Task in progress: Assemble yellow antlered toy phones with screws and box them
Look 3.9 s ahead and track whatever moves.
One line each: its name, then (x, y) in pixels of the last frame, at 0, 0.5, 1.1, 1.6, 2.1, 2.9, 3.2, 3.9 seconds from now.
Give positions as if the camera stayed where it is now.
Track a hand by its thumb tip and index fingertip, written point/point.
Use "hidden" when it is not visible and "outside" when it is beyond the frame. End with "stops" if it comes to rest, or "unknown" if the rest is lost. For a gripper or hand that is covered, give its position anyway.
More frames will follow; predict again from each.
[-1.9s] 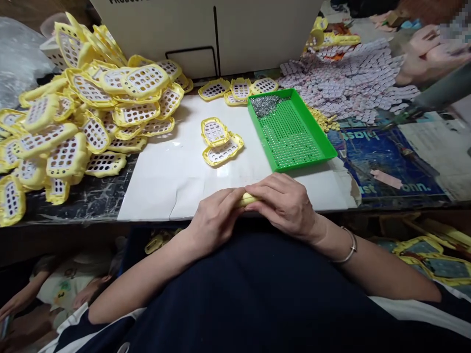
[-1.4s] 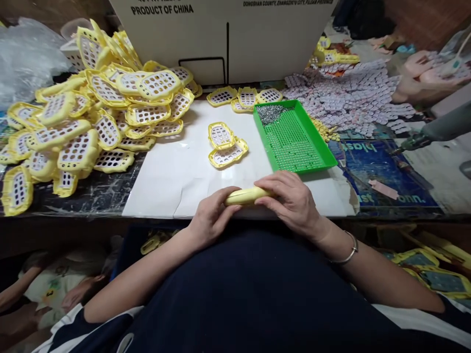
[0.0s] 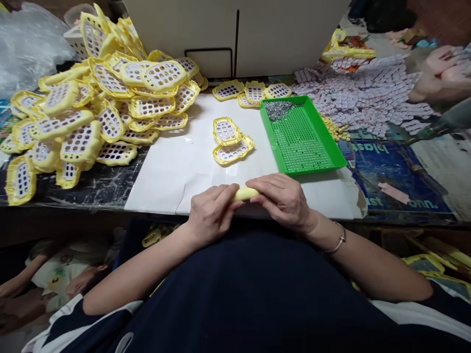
yellow antlered toy phone: (245, 193) (244, 191) (256, 178) (260, 173) (262, 172) (263, 176) stops
grey electric screwdriver: (445, 123) (445, 123) outside (365, 14) (357, 27) (418, 24) (414, 39) (360, 26)
left hand: (239, 200)/(243, 188) (229, 184)/(244, 181) (263, 169)/(264, 165) (268, 155)/(261, 151) (267, 155)/(262, 154) (270, 157)/(261, 155) (271, 158)/(263, 157) (273, 158)/(267, 157)
right hand: (251, 196)/(244, 185) (257, 194)/(249, 185) (420, 56)/(397, 45) (312, 47)/(307, 49) (302, 59)/(304, 60) (303, 94)/(306, 73) (287, 117)/(287, 117) (300, 63)/(307, 57)

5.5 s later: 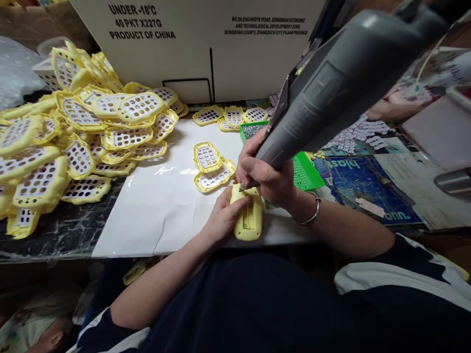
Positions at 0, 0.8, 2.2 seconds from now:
yellow antlered toy phone: (247, 212) (237, 194) (227, 192)
grey electric screwdriver: (331, 93) (301, 80) (357, 136)
left hand: (254, 196)/(250, 187) (232, 185)/(240, 174) (224, 182)/(228, 165)
right hand: (236, 161)/(243, 152) (260, 104)/(267, 98) (239, 203)/(242, 181)

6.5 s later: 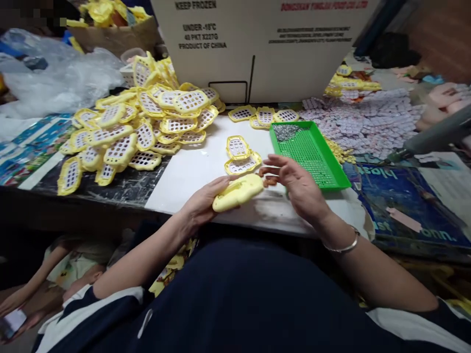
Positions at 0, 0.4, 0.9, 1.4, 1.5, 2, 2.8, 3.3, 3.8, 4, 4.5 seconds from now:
yellow antlered toy phone: (238, 192) (178, 216) hidden hidden hidden hidden hidden hidden hidden hidden hidden
yellow perforated front shell: (237, 148) (237, 148) (237, 148) (236, 151) (233, 151) (235, 148) (255, 195) (255, 195) (252, 195) stops
small yellow button strip: hidden hidden hidden hidden hidden hidden hidden hidden hidden (458, 162) (388, 170)
left hand: (232, 183)/(239, 181) (179, 202)/(186, 201) (181, 198)/(182, 201) (234, 148)/(246, 150) (234, 145)/(239, 147) (248, 152)/(240, 144) (260, 191)/(260, 177) (256, 178)/(255, 175) (249, 179)/(251, 175) (248, 179)/(249, 173) (246, 174)/(256, 168)
right hand: (276, 171)/(264, 164) (267, 185)/(262, 183) (262, 189)/(257, 192) (359, 182)/(352, 179) outside/(463, 172) (354, 158)/(351, 160) (349, 162)/(353, 161) unknown

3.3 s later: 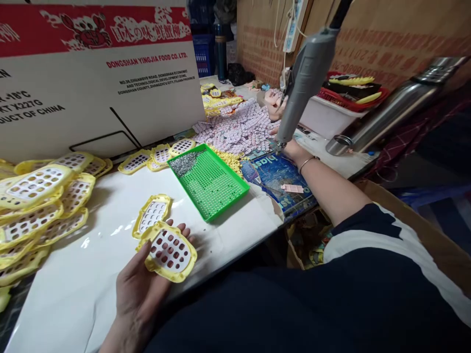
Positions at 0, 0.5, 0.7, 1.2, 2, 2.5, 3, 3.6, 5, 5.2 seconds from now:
yellow perforated front shell: (169, 251) (169, 251) (163, 251) (155, 257) (134, 266) (147, 263) (148, 262) (128, 262) (123, 259) (119, 257)
white rubber keypad: hidden hidden hidden (203, 235) (143, 260) (155, 256) (150, 259) (132, 258) (127, 254) (123, 253)
small yellow button strip: hidden hidden (288, 139) (256, 166) (166, 239) (161, 236) (156, 233) (153, 261) hidden hidden
left hand: (152, 239)/(166, 223) (149, 242)/(164, 225) (146, 244)/(159, 224) (135, 244)/(153, 223) (81, 259)/(138, 232) (107, 251)/(143, 230) (103, 252)/(145, 226) (71, 269)/(120, 230) (73, 259)/(122, 226) (76, 251)/(119, 223)

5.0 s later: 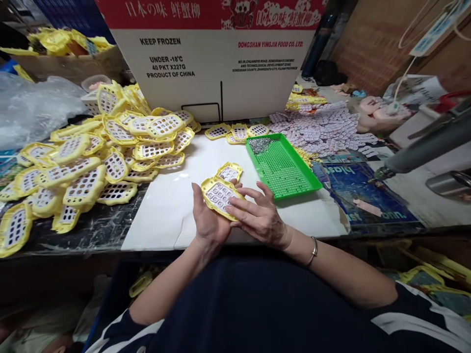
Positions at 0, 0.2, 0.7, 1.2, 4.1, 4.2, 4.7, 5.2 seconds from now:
yellow perforated front shell: (222, 198) (219, 195) (218, 190) (219, 192) (220, 192) (225, 192) (235, 216) (225, 211)
white rubber keypad: (221, 196) (218, 194) (217, 188) (218, 190) (221, 190) (225, 191) (235, 214) (225, 209)
yellow antlered back shell with circuit board: hidden hidden hidden hidden hidden (440, 310) (276, 206) (254, 206)
small yellow button strip: hidden hidden (224, 201) (224, 203) hidden hidden (238, 232) (231, 225)
left hand: (193, 183)/(223, 175) (194, 179)/(221, 172) (192, 174)/(222, 167) (194, 174)/(222, 168) (202, 169)/(224, 164) (201, 173)/(228, 167) (206, 186)/(250, 189) (198, 189)/(235, 186)
right hand: (231, 224)/(224, 213) (234, 216)/(228, 200) (265, 129)/(256, 125) unknown

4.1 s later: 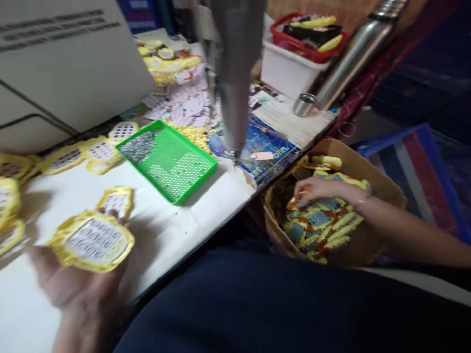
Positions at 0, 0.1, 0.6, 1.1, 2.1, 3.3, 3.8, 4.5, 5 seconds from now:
yellow perforated front shell: (94, 240) (98, 238) (92, 280) (93, 272) (80, 274) hidden hidden hidden hidden
white rubber keypad: (94, 238) (98, 236) (91, 277) (91, 270) hidden hidden hidden hidden hidden
yellow antlered back shell with circuit board: hidden (319, 208) (143, 230) (126, 241) (85, 258) (115, 280) (117, 272) (126, 313) (132, 309)
small yellow button strip: hidden hidden (107, 297) (110, 284) hidden hidden hidden hidden hidden
left hand: (13, 244)/(74, 203) (3, 256)/(82, 205) (12, 276)/(93, 234) (24, 275)/(86, 234) (6, 296)/(103, 219) (97, 270)/(112, 245) (108, 267)/(117, 245) (101, 311)/(137, 279) (111, 308)/(142, 284)
right hand: (296, 201)/(298, 200) (302, 201)/(301, 203) (114, 217)/(122, 208) (117, 249)/(109, 211) (105, 277)/(59, 246) (82, 265)/(117, 249) (102, 256)/(114, 240) (114, 295)/(132, 285) (118, 299)/(131, 277)

